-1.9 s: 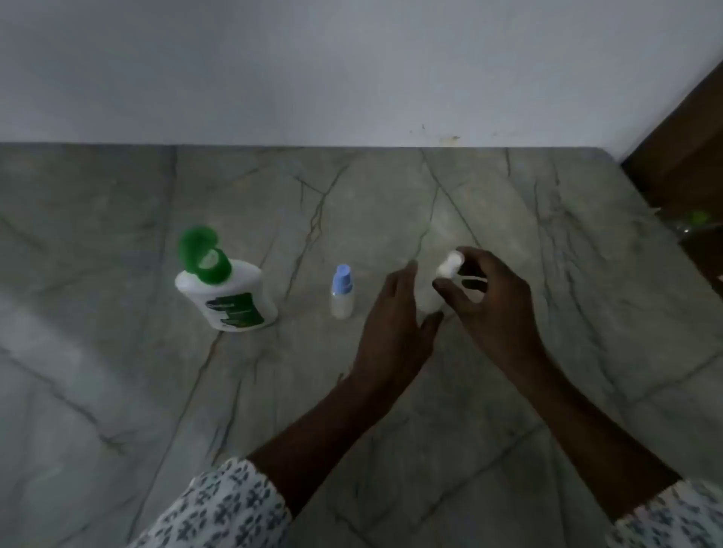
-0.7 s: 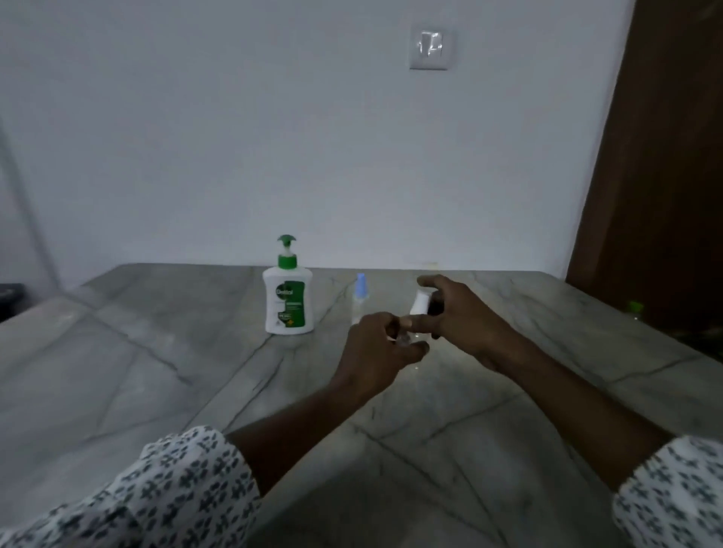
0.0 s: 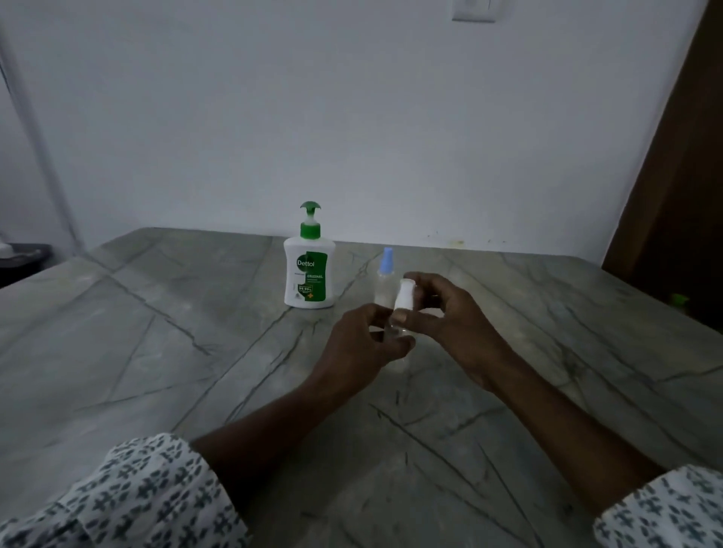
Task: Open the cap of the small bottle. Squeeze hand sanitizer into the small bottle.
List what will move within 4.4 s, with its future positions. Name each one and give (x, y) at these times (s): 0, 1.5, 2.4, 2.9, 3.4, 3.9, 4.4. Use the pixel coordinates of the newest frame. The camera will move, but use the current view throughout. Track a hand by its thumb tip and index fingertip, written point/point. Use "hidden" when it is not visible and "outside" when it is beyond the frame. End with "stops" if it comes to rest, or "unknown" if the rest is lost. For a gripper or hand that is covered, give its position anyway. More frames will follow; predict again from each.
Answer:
white and green Dettol pump bottle: (310, 267) (310, 267) (310, 267) (310, 267) (310, 267) (306, 278) (307, 309)
small clear plastic bottle: (396, 337) (406, 329) (404, 330) (403, 336) (403, 336) (402, 331) (393, 304)
white spray cap: (404, 297) (436, 315) (433, 326) (435, 328) hidden hidden hidden
left hand: (413, 338)/(401, 319) (423, 336)/(404, 308) (422, 346)/(396, 302) (350, 291)/(356, 281) (324, 231)/(297, 188) (320, 270)/(301, 238) (348, 296)/(296, 223)
right hand: (397, 313)/(404, 280) (439, 324)/(436, 308) (443, 335)/(438, 309) (447, 323)/(440, 292) (426, 337)/(413, 297) (398, 346)/(398, 316) (386, 312)/(385, 288)

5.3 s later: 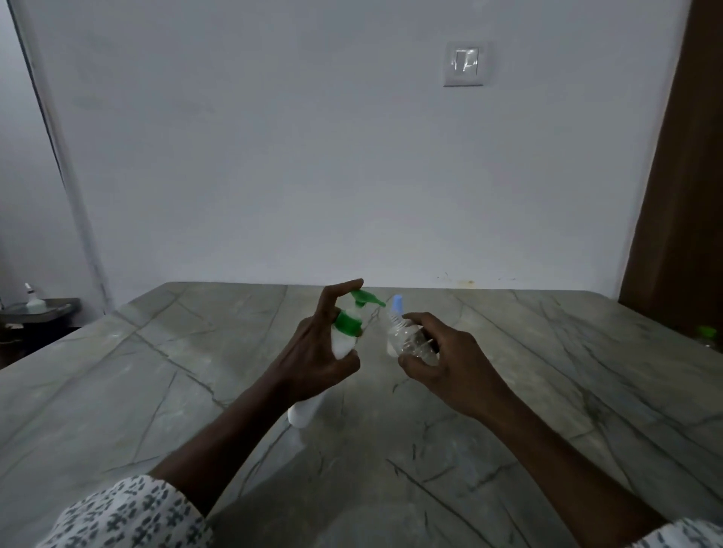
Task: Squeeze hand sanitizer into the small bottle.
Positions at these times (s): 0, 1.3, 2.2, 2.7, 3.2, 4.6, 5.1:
left hand: (357, 351)/(361, 280) (365, 353)/(370, 292) (360, 356)/(369, 299) (366, 358)/(370, 304) stops
right hand: (400, 355)/(400, 317) (389, 349)/(395, 311) (384, 358)/(390, 326) (387, 361)/(390, 328) (394, 357)/(395, 324) (394, 366)/(394, 335) (391, 363)/(393, 334)

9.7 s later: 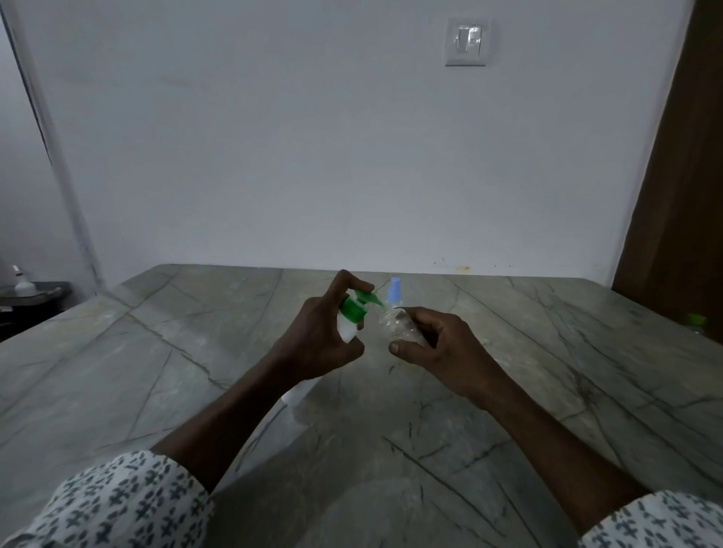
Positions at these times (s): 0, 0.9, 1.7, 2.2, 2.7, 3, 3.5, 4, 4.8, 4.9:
right hand: (389, 343)/(390, 311) (389, 339)/(387, 317) (402, 330)/(388, 321) (396, 335)/(385, 321) stops

